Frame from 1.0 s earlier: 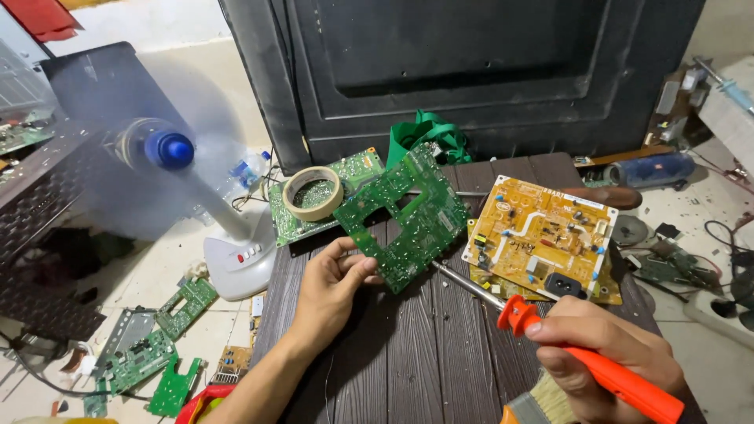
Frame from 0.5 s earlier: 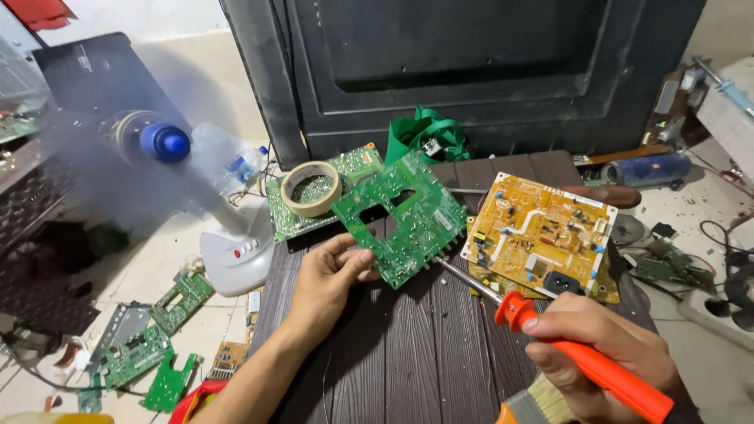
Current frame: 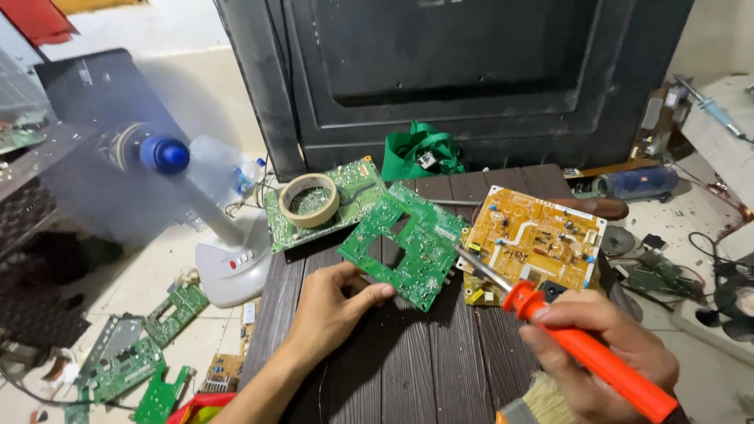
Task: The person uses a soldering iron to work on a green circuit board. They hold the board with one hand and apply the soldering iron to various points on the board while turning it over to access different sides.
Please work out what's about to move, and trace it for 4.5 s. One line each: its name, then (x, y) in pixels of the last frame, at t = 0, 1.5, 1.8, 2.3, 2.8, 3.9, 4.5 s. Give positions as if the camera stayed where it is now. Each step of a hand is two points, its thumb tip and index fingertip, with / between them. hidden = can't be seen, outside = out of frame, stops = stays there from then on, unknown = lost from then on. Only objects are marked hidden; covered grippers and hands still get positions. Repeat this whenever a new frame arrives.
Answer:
orange-handled soldering iron: (563, 332) (458, 267) (455, 269) (455, 275) (457, 272) (447, 284) (444, 284)
left hand: (395, 289)/(374, 298) (375, 283)/(374, 287) (373, 283)/(374, 287) (366, 283)/(375, 291) (368, 289)/(368, 296) (367, 294)/(349, 304) (365, 295)/(347, 305)
right hand: (529, 324)/(544, 318) (424, 256)/(430, 273) (421, 261)/(427, 276) (422, 265)/(427, 277) (427, 262)/(431, 271) (421, 277)/(424, 286) (418, 276)/(423, 290)

